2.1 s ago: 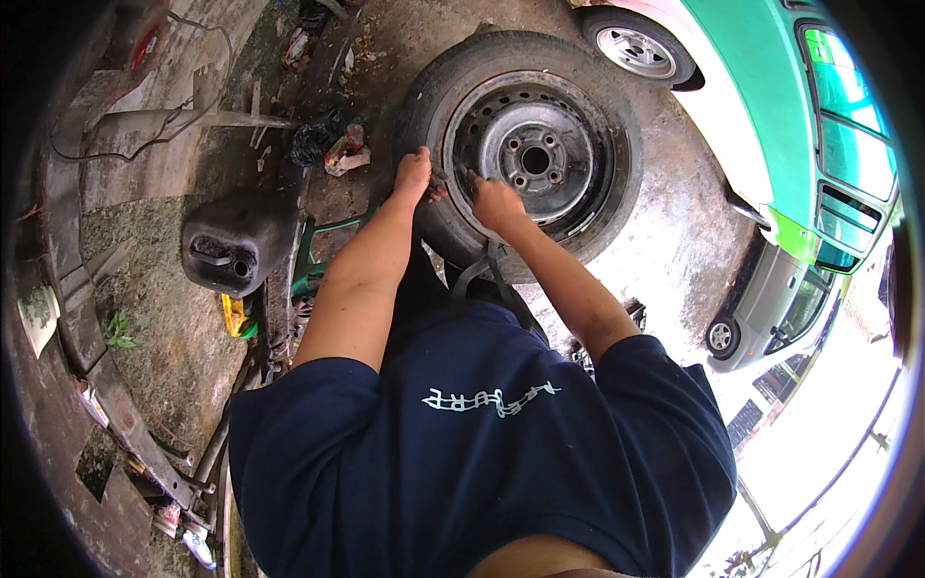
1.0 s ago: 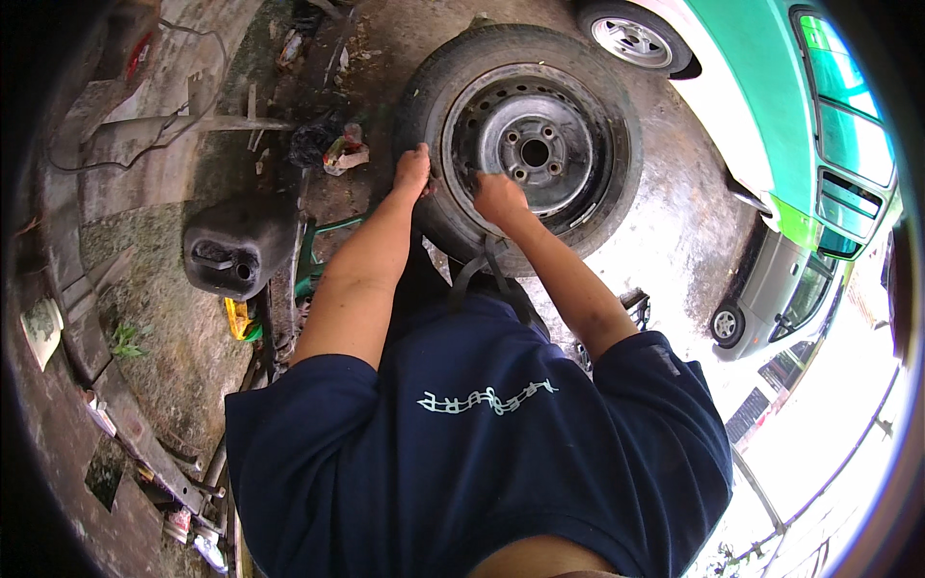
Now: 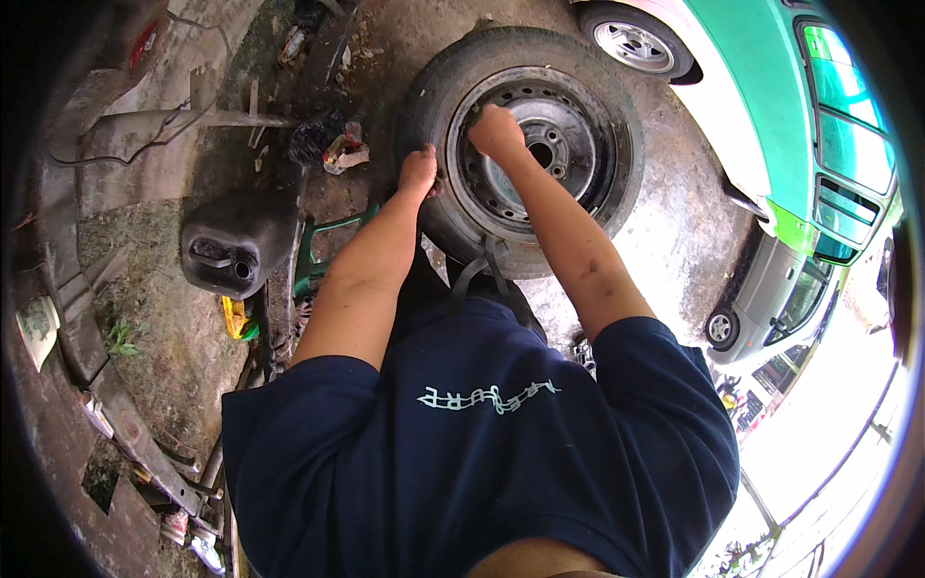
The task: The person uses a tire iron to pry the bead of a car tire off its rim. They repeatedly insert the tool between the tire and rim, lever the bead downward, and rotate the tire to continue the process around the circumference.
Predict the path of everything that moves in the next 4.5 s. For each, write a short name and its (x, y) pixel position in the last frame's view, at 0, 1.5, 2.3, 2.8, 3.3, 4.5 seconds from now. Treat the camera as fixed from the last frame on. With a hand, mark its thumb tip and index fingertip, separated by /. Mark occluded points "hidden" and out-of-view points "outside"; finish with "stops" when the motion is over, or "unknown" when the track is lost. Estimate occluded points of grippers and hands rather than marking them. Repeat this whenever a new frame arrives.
small dark-handled metal hand tool: (478, 114) (480, 128) (477, 135) (477, 157) (479, 179) (505, 208)
left hand: (428, 143)/(436, 171) (426, 143)/(440, 174) (426, 143)/(435, 170) (424, 142)/(432, 169) (424, 139)/(428, 166) (434, 191)/(412, 157)
right hand: (482, 126)/(486, 125) (483, 148)/(485, 140) (485, 159)/(482, 148) (490, 177)/(489, 169) (494, 199)/(491, 188) (519, 227)/(512, 213)

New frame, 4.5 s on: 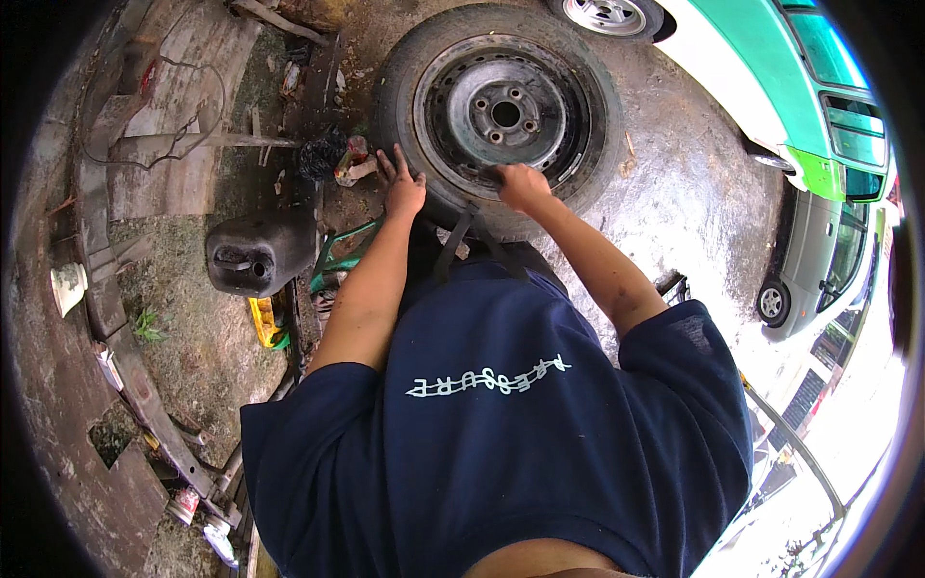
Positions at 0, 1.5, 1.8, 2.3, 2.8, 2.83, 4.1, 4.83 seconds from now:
small dark-handled metal hand tool: (487, 173) (533, 190) (554, 186) (551, 181) (576, 161) (582, 158) (593, 114) (593, 126)
left hand: (420, 173)/(394, 145) (443, 182)/(382, 175) (445, 184)/(383, 175) (443, 185)/(381, 175) (445, 185)/(382, 175) (445, 185)/(382, 176) (446, 184)/(387, 173) (425, 137)/(381, 108)
right hand: (504, 188)/(497, 177) (552, 207)/(541, 196) (571, 200)/(562, 189) (550, 190)/(553, 176) (569, 171)/(572, 157) (576, 168)/(579, 156) (587, 124)/(593, 113) (590, 128)/(597, 125)

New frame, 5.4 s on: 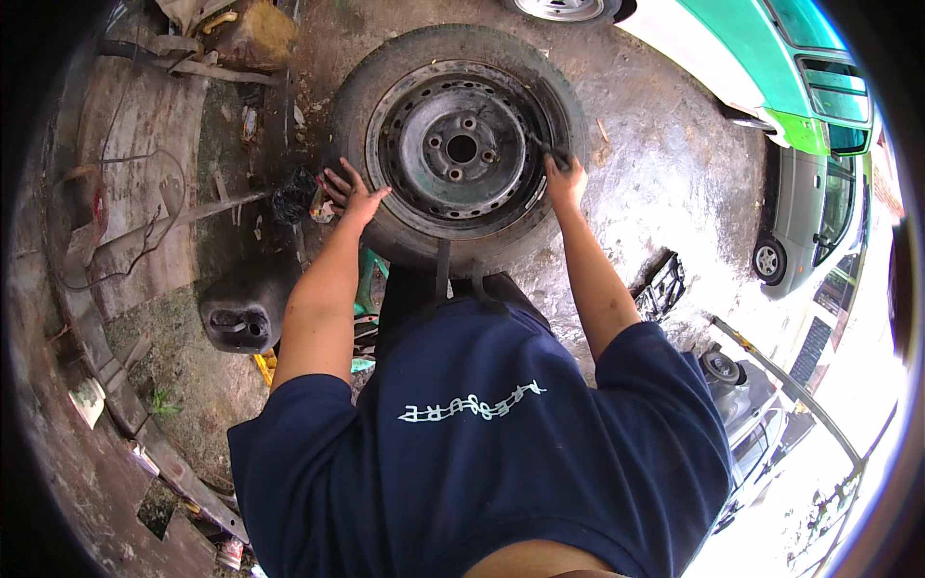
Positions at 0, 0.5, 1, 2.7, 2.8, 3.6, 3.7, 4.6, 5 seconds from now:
small dark-handled metal hand tool: (552, 152) (550, 154) (546, 124) (491, 79) (488, 79) (439, 92) (468, 71) (453, 76) (436, 89)
right hand: (547, 155)/(554, 149) (545, 153)/(551, 151) (543, 133)/(550, 125) (471, 84)/(477, 77) (474, 81)/(480, 74) (430, 99)/(435, 91) (453, 74)/(460, 67) (437, 87)/(443, 81) (421, 94)/(427, 92)

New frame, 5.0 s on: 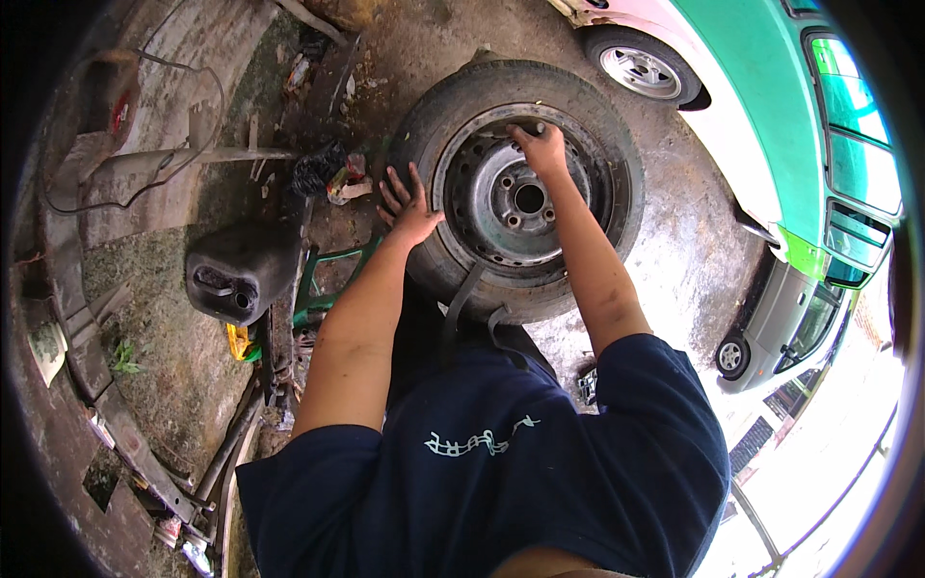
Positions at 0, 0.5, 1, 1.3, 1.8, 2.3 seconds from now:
small dark-handled metal hand tool: (526, 129) (574, 104) (601, 140) (556, 135) (580, 148) (561, 148)
right hand: (511, 129)/(515, 127) (564, 105)/(569, 106) (586, 136)/(591, 137) (542, 135)/(547, 132) (567, 141)/(573, 139) (550, 147)/(557, 139)

